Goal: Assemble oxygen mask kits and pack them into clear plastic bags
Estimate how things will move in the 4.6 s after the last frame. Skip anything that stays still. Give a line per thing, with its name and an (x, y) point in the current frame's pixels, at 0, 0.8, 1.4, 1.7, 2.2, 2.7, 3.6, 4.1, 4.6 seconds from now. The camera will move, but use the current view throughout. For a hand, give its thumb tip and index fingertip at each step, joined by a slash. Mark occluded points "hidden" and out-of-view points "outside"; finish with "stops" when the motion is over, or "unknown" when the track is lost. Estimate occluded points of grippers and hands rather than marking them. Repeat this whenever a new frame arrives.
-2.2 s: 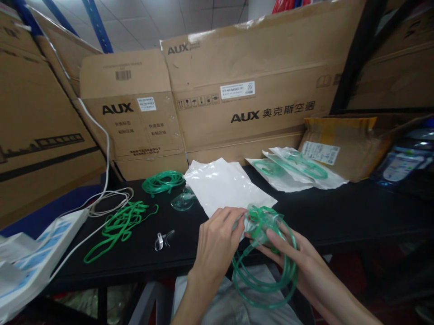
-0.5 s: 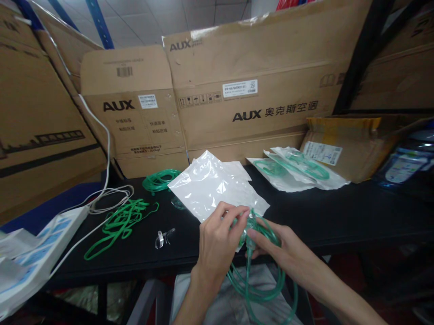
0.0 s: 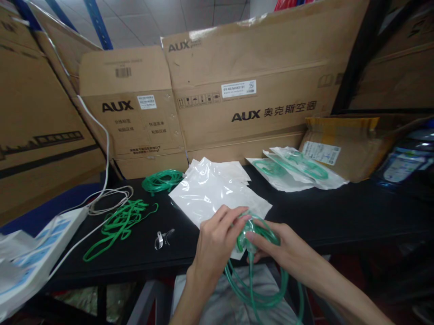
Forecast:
oxygen mask with coiled green tubing: (256, 253) (252, 244) (242, 232) (244, 236) (242, 235) (232, 219) (228, 198) (279, 153) (298, 156)
clear plastic bag with white backing: (218, 199) (213, 203) (224, 196) (222, 201) (219, 204) (225, 209) (239, 202) (292, 163) (307, 162)
left hand: (245, 219)/(249, 214) (242, 216)/(247, 206) (257, 233)/(263, 225) (257, 234)/(260, 220) (245, 221)/(250, 212) (254, 233)/(259, 226) (285, 239)/(287, 230) (289, 252)/(294, 249) (278, 243)/(276, 255)
right hand: (243, 239)/(242, 235) (251, 225)/(245, 208) (251, 220)/(245, 213) (264, 218)/(255, 219) (278, 251)/(261, 240) (253, 242)/(246, 228) (255, 225)/(251, 224) (301, 165)/(300, 169) (320, 168)/(320, 166)

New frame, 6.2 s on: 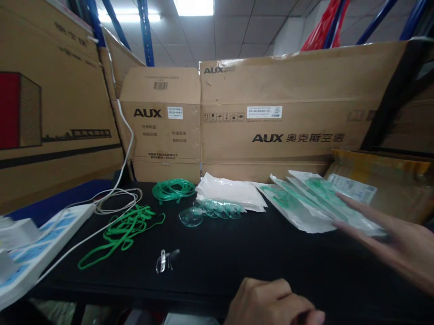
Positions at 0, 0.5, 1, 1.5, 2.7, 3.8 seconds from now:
clear green mask shell: (191, 217) (191, 217) (185, 220) (198, 228) (241, 270) (249, 217)
metal nose clip: (162, 260) (162, 260) (162, 260) (162, 264) hidden (235, 213)
right hand: (339, 223)/(335, 198) (163, 280)/(171, 270) (188, 225)/(184, 215) (202, 232)/(197, 225) (245, 276)/(234, 254) (245, 211)/(237, 205)

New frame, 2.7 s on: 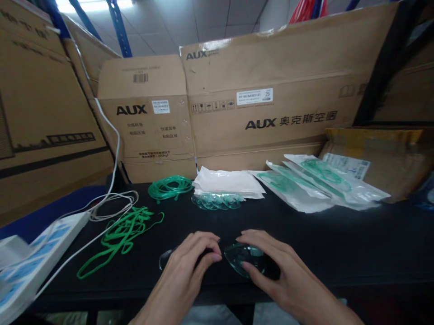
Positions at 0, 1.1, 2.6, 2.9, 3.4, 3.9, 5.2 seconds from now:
clear green mask shell: (244, 258) (246, 205) (251, 253) (250, 250) (247, 253) (248, 259) (249, 257)
metal nose clip: hidden (232, 203) (234, 249) (233, 245) (234, 247) (232, 248) (233, 252)
left hand: (213, 254)/(221, 262) (234, 211)/(236, 199) (234, 251)/(236, 243) (235, 251)/(229, 238) (237, 258)/(238, 265) (232, 250)/(228, 280) (232, 253)/(235, 247)
right hand: (248, 264)/(236, 244) (242, 200)/(234, 195) (248, 246)/(237, 236) (248, 248)/(239, 232) (239, 264)/(235, 242) (239, 270)/(232, 249) (240, 268)/(237, 245)

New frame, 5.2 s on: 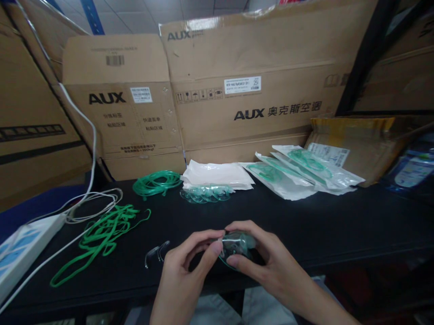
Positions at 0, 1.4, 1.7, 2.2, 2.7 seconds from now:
left hand: (219, 245)/(222, 239) (219, 245)/(221, 239) (220, 245)/(214, 248) (221, 246)/(223, 265) (221, 246)/(221, 265)
right hand: (227, 259)/(225, 237) (232, 267)/(226, 242) (234, 268)/(232, 245) (232, 264)/(229, 243) (224, 267)/(225, 245)

